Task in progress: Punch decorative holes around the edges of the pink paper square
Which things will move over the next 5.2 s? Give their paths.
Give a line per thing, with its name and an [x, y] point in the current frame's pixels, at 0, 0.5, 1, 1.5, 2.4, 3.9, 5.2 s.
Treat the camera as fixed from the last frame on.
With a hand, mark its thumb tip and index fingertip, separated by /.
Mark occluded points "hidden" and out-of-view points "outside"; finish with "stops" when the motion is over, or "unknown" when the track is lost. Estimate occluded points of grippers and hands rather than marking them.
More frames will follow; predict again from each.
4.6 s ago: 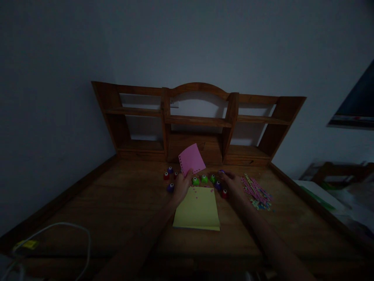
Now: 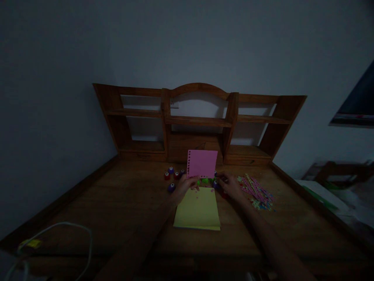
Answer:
pink paper square: [202, 163] [200, 164] [205, 169] [208, 171] [215, 164] [155, 150] [178, 152]
red craft punch: [176, 176] [176, 176] [176, 176] [176, 176] [176, 176] [176, 176] [200, 168]
left hand: [200, 177]/[197, 183] [202, 179]/[202, 181] [206, 184]/[203, 187] [209, 191]/[208, 185] [212, 200]/[215, 192] [165, 158]/[166, 158] [185, 163]/[185, 166]
right hand: [218, 179]/[216, 177] [217, 180]/[216, 178] [221, 175]/[217, 176] [219, 175]/[219, 174] [225, 170]/[226, 170] [201, 173]/[200, 170] [196, 172]/[198, 165]

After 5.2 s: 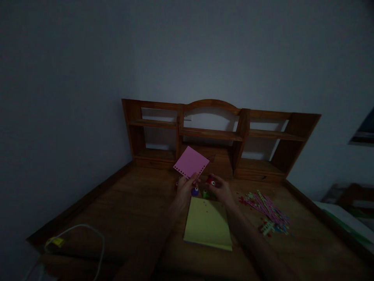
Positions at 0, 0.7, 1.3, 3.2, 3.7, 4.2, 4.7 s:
pink paper square: [191, 163] [198, 168] [203, 169] hidden [204, 173] stops
red craft punch: [212, 181] [218, 186] [219, 185] [210, 187] stops
left hand: [197, 175]/[197, 177] [203, 180]/[201, 184] [202, 180]/[200, 183] unknown
right hand: [207, 184]/[209, 177] [219, 180]/[214, 186] [222, 179]/[217, 181] [207, 192]/[205, 185] [211, 188]/[209, 189] [214, 184]/[210, 187] [214, 184]/[211, 191]

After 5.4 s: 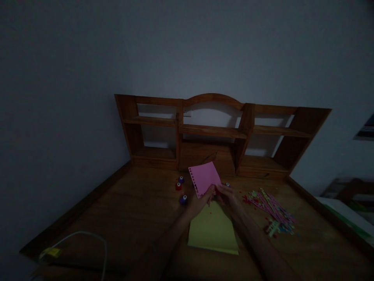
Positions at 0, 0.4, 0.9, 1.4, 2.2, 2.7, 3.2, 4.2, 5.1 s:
pink paper square: [205, 178] [206, 176] [198, 170] [197, 171] [192, 169] hidden hidden [199, 172] [201, 172]
left hand: [212, 187]/[211, 196] [212, 185]/[210, 194] [202, 178]/[202, 184] [207, 181]/[203, 179] [202, 180]/[198, 178] unknown
right hand: [217, 186]/[215, 192] [217, 184]/[213, 190] [216, 187]/[212, 192] [213, 192]/[212, 184] [211, 194]/[213, 186] [217, 187]/[214, 192] [212, 194]/[213, 185] stops

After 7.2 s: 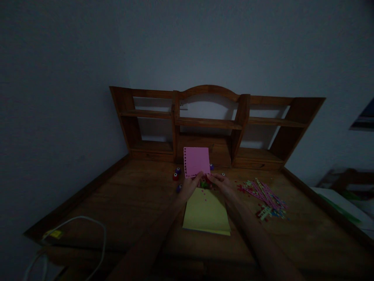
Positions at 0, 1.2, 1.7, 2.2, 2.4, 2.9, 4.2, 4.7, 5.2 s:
red craft punch: [209, 179] [206, 181] [205, 181] [201, 186] [201, 185] [205, 180] [215, 176] stops
right hand: [208, 177]/[207, 177] [206, 181]/[205, 180] [205, 183]/[204, 179] [202, 193]/[201, 183] [202, 193]/[201, 184] [204, 185]/[203, 179] [217, 172]/[215, 171] [216, 174]/[214, 172] [212, 177]/[213, 171]

